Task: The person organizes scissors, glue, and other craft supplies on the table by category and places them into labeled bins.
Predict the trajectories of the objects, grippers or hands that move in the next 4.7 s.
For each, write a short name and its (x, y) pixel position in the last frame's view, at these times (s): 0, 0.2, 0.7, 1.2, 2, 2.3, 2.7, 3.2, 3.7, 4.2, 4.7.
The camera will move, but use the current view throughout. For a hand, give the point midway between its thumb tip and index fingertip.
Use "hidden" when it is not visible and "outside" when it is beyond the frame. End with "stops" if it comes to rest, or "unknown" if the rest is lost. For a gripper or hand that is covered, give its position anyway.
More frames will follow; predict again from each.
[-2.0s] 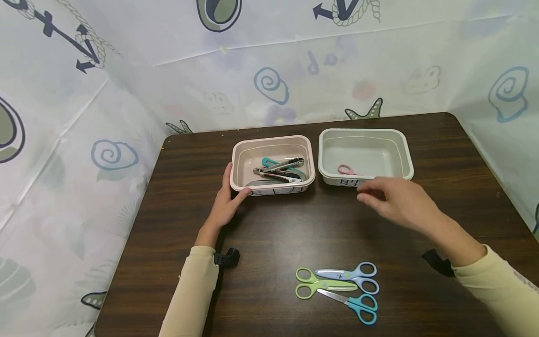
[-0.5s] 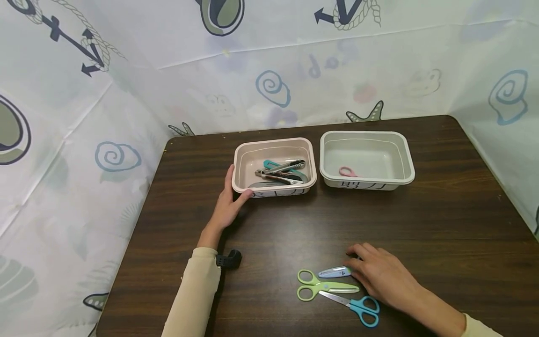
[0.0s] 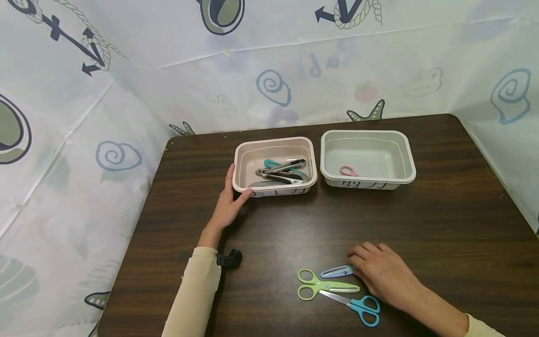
light blue scissors with blade cover: (350, 270) (351, 270) (349, 266) (360, 215) (373, 167) (370, 164) (367, 168) stops
right hand: (343, 267) (346, 269) (343, 263) (353, 214) (367, 167) (361, 163) (358, 167) (356, 167) (357, 167) (356, 163) (337, 206)

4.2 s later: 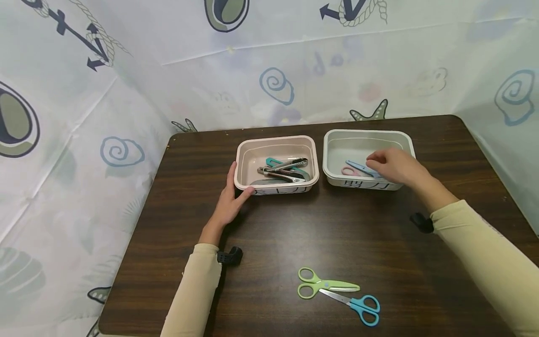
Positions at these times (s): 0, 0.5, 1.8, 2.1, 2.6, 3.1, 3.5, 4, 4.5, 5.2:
green scissors with blade cover: (325, 285) (325, 285) (323, 283) (324, 282) (324, 279) (324, 276) (325, 260) (351, 200) (370, 163) (371, 161)
right hand: (359, 162) (338, 205) (318, 283) (319, 279) (318, 277) (319, 275) (319, 260) (345, 203) (360, 165) (364, 162)

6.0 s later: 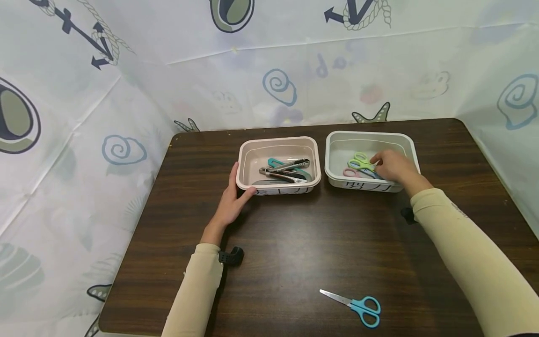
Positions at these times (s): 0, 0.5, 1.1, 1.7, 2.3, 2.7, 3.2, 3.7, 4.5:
turquoise-handled scissors: (352, 303) (352, 303) (352, 303) (352, 303) (348, 302) (337, 295) (338, 295) (341, 277) (357, 192)
right hand: (367, 164) (364, 159) (339, 192) (327, 274) (327, 295) (331, 294) (332, 290) (337, 273) (352, 191)

